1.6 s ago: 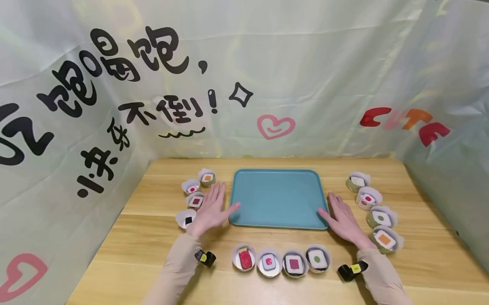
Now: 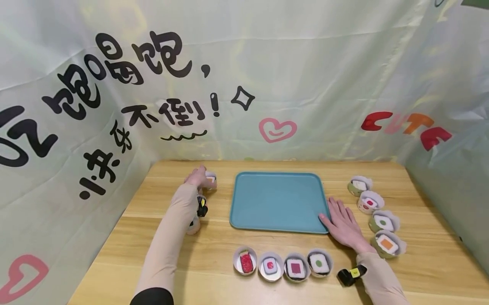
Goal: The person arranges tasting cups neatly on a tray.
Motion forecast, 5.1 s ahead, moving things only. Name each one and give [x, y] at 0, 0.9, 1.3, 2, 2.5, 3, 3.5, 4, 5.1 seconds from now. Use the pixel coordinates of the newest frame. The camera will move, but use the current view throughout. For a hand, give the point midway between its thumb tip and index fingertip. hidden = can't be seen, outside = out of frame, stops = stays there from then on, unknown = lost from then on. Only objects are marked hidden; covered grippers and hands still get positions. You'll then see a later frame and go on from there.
green tasting cup with orange-square sushi: [209, 180] [211, 178] [217, 173] [231, 172] [238, 174] [242, 176] stops
left hand: [214, 177] [215, 176] [222, 174] [236, 173] [244, 175] [248, 176] stops

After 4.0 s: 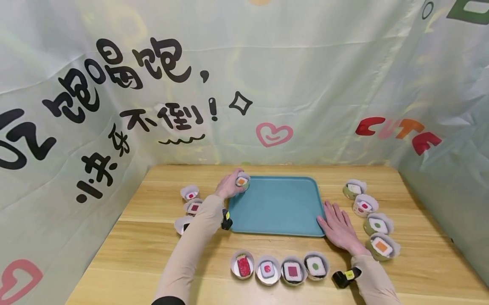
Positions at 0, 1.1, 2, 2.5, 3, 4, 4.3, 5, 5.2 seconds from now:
left hand: [248, 181] [248, 180] [249, 181] [248, 180] [233, 180] [195, 189] stops

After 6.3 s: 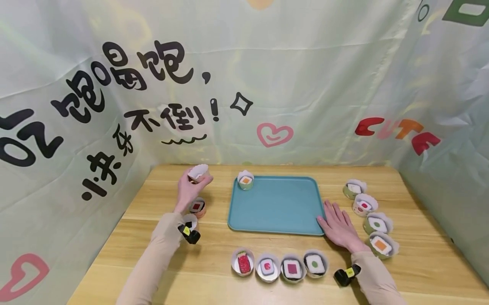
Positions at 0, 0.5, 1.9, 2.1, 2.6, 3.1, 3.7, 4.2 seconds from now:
pale pink tasting cup with red-dot sushi: [199, 175] [213, 175] [251, 176] [256, 176] [259, 179] [263, 181] [265, 182] [262, 186]
left hand: [210, 174] [223, 172] [260, 175] [264, 174] [264, 173] [270, 179] [272, 182] [267, 185]

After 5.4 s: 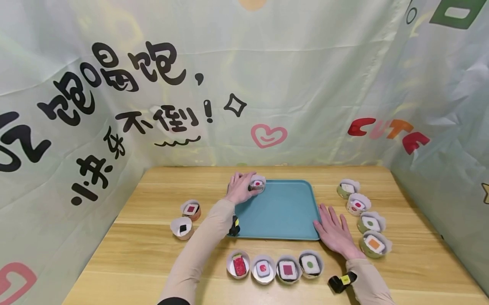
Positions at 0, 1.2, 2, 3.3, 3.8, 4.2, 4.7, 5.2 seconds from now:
pink tasting cup with maroon-square sushi: [191, 210] [191, 210] [191, 210] [191, 210] [192, 209] [192, 208] [192, 204] [194, 199]
left hand: [261, 183] [242, 191] [202, 207] [194, 207] [196, 210] [195, 210] [195, 204] [196, 197]

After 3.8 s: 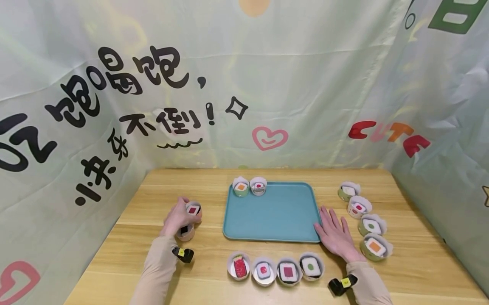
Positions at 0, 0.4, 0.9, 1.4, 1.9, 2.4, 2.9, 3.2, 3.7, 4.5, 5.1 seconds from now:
pink tasting cup with maroon-square sushi: [193, 210] [193, 209] [194, 205] [195, 201] [201, 197] [211, 196] [224, 194] [229, 193] [241, 192] [261, 195] [270, 196]
left hand: [197, 211] [196, 211] [197, 205] [198, 199] [205, 196] [219, 197] [232, 195] [238, 194] [251, 193] [268, 195] [277, 197]

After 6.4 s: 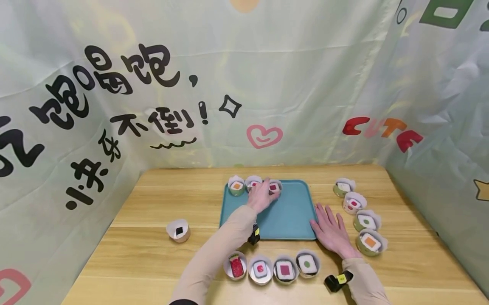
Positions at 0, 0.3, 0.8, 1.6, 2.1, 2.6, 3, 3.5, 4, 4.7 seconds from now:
left hand: [279, 188] [280, 186] [280, 184] [279, 183] [279, 189] [277, 196] [270, 203] [244, 206] [221, 213] [201, 222]

